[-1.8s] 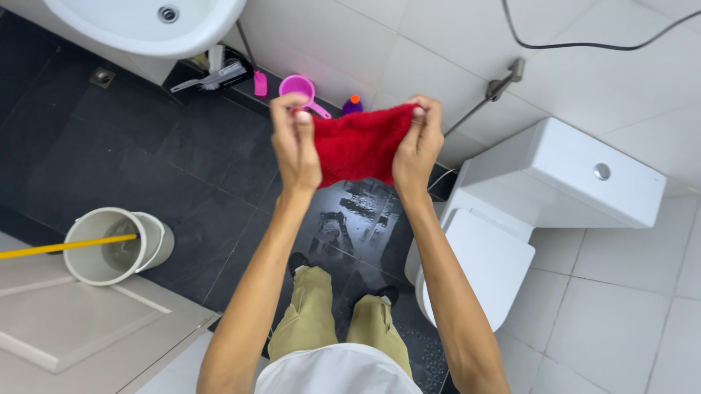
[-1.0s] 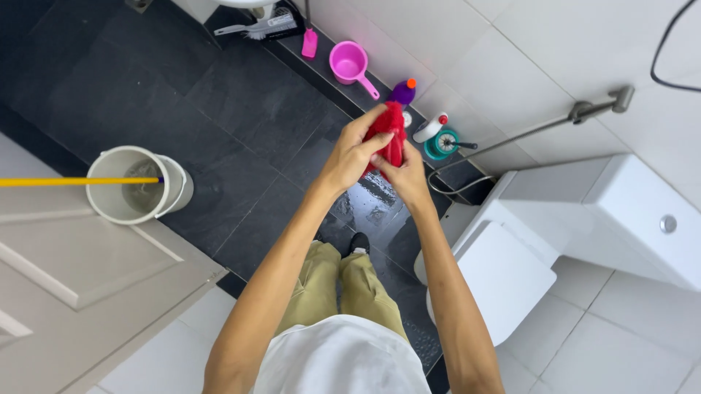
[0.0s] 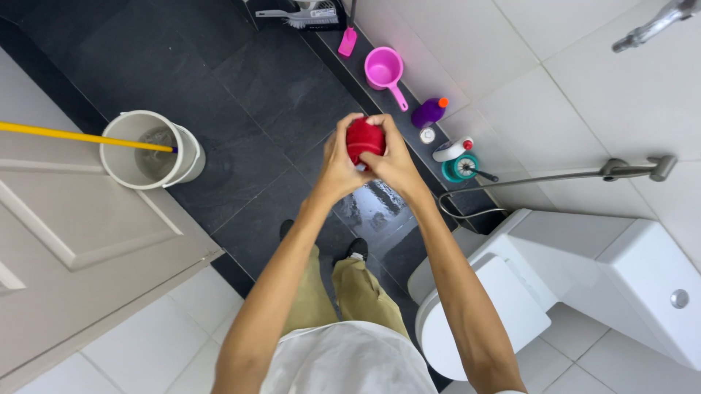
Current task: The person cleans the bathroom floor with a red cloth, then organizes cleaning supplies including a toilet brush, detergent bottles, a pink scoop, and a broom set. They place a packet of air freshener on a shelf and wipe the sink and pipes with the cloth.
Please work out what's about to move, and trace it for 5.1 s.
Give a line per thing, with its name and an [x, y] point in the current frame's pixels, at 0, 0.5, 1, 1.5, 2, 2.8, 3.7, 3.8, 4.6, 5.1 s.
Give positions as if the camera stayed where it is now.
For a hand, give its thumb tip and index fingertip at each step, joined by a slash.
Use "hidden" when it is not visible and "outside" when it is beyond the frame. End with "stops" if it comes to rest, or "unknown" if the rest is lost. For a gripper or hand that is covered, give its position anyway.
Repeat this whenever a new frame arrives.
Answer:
red cloth: [365, 139] [323, 141] [327, 112] [331, 85] [327, 76] [328, 18] [341, 15] [344, 15] [345, 7] outside
left hand: [384, 176]/[362, 116] [339, 145]/[339, 131] [330, 128]/[334, 115] [305, 93]/[313, 59] [282, 102]/[286, 85] [321, 26]/[315, 15] [329, 19]/[326, 12] [327, 20]/[325, 18] [338, 25]/outside outside
right hand: [363, 157]/[366, 127] [351, 137]/[329, 91] [342, 132]/[350, 127] [348, 106]/[362, 71] [336, 86]/[343, 73] [341, 12]/[351, 17] [346, 18]/[354, 32] [349, 24]/[355, 38] [356, 16]/[354, 1] outside

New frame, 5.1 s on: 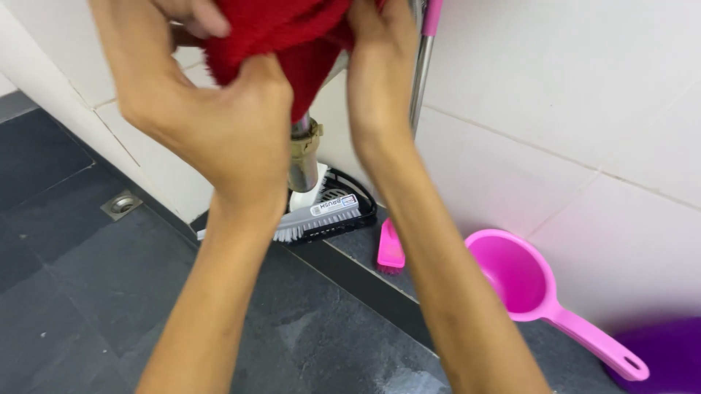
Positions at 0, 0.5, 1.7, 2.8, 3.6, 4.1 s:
red cloth: [285, 38] [199, 53] [259, 57] [289, 182] [282, 81] [349, 37]
left hand: [247, 57]/[217, 21] [165, 55]/[184, 44] [250, 74]/[264, 58] [300, 208]/[240, 156] [284, 130]/[209, 88] [349, 69]/[378, 50]
right hand: outside [261, 33]/[267, 4] [298, 66]/[292, 44] [312, 197]/[314, 161] [298, 115]/[320, 70] [376, 54]/outside

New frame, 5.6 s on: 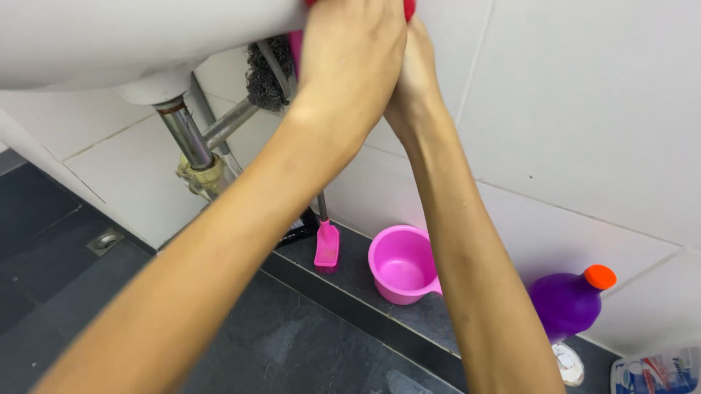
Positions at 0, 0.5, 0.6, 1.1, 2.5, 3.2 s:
red cloth: [367, 4] [217, 21] [181, 34] outside [292, 35] outside
left hand: [370, 41]/[372, 12] [274, 67]/outside [230, 96]/[157, 22] [148, 151]/[108, 100] [236, 79]/[277, 52] [132, 78]/[40, 48]
right hand: [386, 1]/outside [320, 14]/outside [273, 60]/outside outside [306, 47]/outside [31, 80]/outside

